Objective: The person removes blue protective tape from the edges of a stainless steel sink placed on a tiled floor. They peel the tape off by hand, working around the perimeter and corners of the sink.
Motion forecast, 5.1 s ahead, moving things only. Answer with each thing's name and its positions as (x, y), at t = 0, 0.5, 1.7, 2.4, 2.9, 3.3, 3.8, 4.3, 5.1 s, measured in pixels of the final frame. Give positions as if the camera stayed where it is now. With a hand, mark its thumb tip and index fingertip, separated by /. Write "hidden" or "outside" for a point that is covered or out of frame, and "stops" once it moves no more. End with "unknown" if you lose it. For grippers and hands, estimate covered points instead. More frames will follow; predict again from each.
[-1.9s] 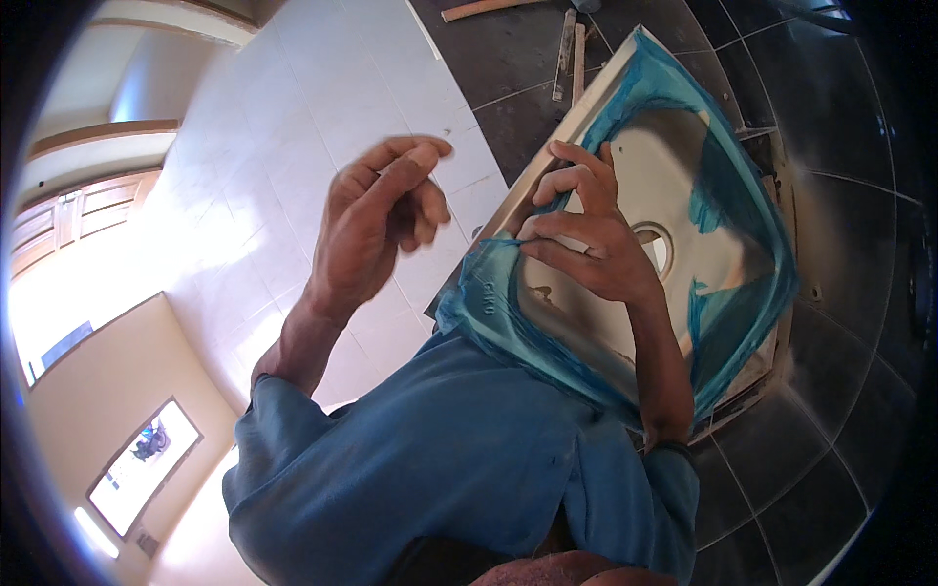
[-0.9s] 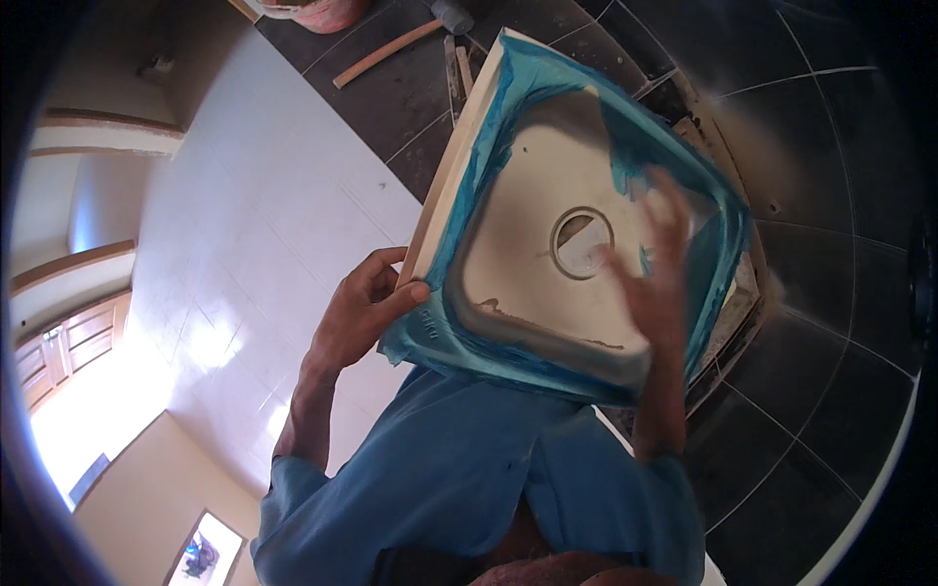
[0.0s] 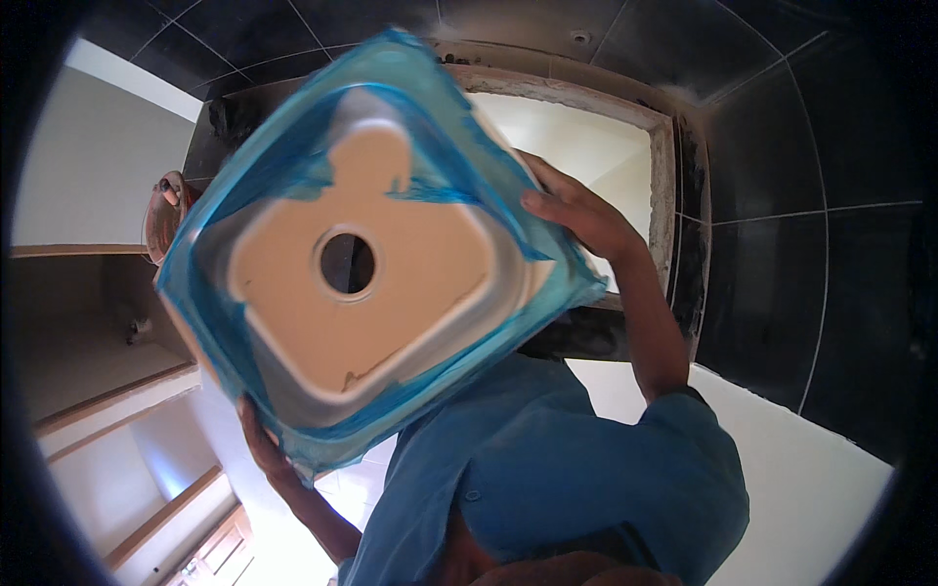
stainless steel sink with blue protective film: (359, 256) (345, 266) (546, 187) (548, 189) (549, 189) (544, 190) (537, 191) (537, 194) (532, 201)
left hand: (245, 407)/(247, 387) (252, 427)/(257, 402) (435, 191)/(406, 157) (430, 191)/(408, 152) (427, 195)/(415, 154) (433, 192)/(420, 154) (431, 200)/(425, 165) (407, 251)/(390, 220) (505, 279)/(471, 251)
right hand: (524, 199)/(507, 158) (501, 230)/(508, 176) (643, 255)/(673, 252) (650, 256)/(677, 245) (644, 149)/(672, 135) (637, 151)/(670, 128) (637, 146)/(669, 123) (634, 260)/(643, 239) (548, 290)/(563, 275)

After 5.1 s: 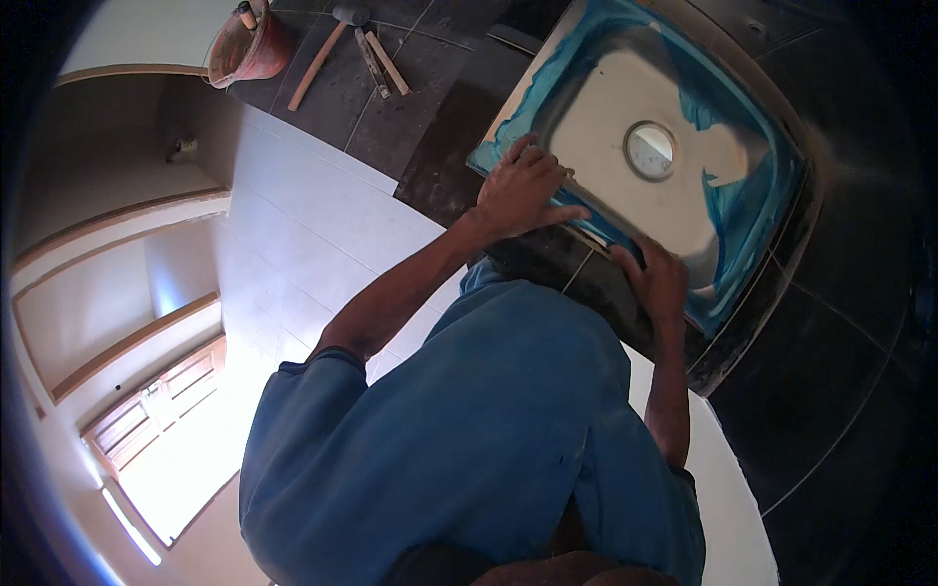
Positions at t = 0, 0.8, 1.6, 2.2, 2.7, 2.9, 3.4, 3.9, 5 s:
stainless steel sink with blue protective film: (645, 155) (672, 165) (675, 156) (650, 152) (653, 150) (648, 150) (647, 156) (651, 142) (658, 132)
left hand: (584, 219)/(560, 174) (516, 130)/(491, 79) (498, 139)/(490, 97) (588, 45)/outside (575, 61)/(567, 12) (579, 58)/(571, 12) (517, 118)/(516, 75) (508, 140)/(499, 97) (487, 159)/(479, 119)
right hand: (618, 251)/(638, 243) (732, 281)/(745, 269) (743, 266)/(772, 267) (757, 187)/(789, 187) (759, 186)/(788, 188) (759, 185)/(788, 186) (745, 186)/(774, 180) (647, 34)/(671, 20) (737, 125)/(774, 123)

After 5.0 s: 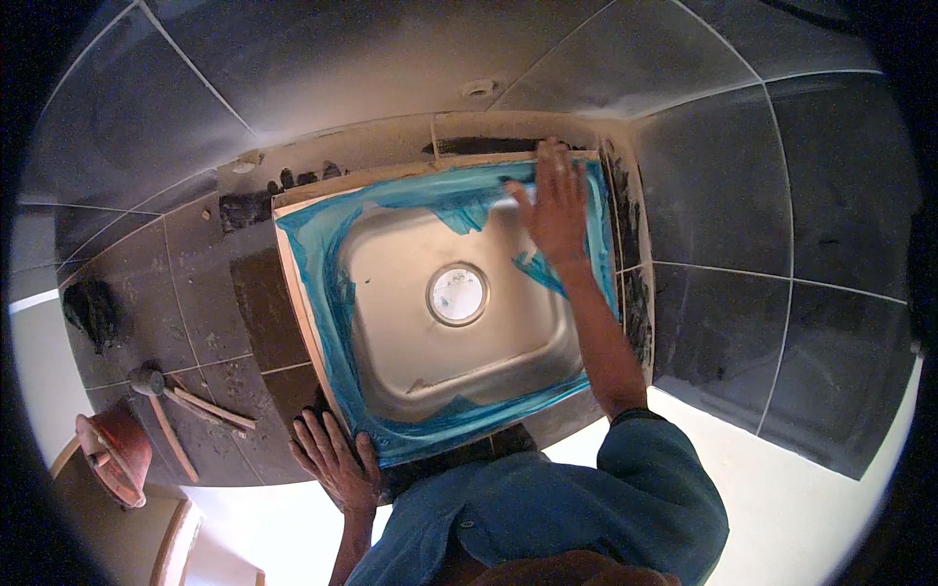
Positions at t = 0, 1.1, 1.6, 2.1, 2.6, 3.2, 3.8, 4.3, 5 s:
stainless steel sink with blue protective film: (451, 297) (449, 300) (450, 300) (451, 308) (452, 349) (463, 337) (472, 335) (470, 316) (478, 329)
left hand: (359, 437)/(322, 415) (321, 200)/(298, 151) (274, 216)/(243, 184) (332, 414)/(296, 387) (361, 443)/(292, 409) (418, 431)/(415, 402) (469, 420)/(468, 406) (474, 420)/(472, 402) (447, 421)/(450, 398)
right hand: (509, 187)/(544, 145) (516, 165)/(540, 121) (572, 177)/(595, 150) (474, 404)/(478, 368) (466, 414)/(476, 370) (467, 397)/(478, 380) (591, 368)/(612, 356) (597, 331)/(598, 329) (644, 333)/(641, 321)

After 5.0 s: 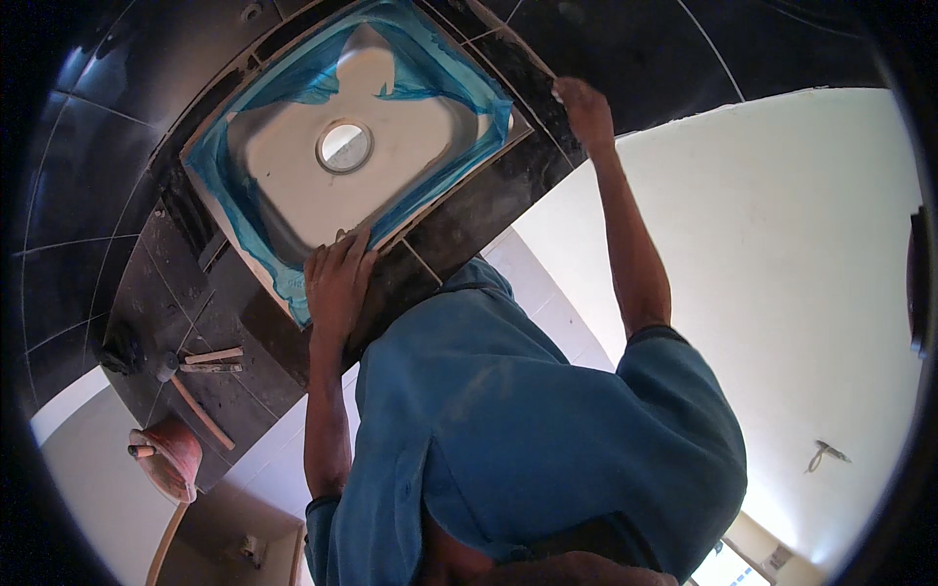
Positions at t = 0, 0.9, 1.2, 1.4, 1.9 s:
stainless steel sink with blue protective film: (346, 152) (351, 144) (350, 145) (350, 145) (327, 165)
left hand: (371, 257)/(361, 231) (230, 210)/(183, 217) (213, 188)/(173, 187) (210, 189)/(170, 187) (211, 177)/(166, 176)
right hand: (553, 93)/(549, 87) (515, 157)/(521, 136) (516, 161)/(523, 139) (512, 159)/(516, 134) (341, 217)/(347, 195)

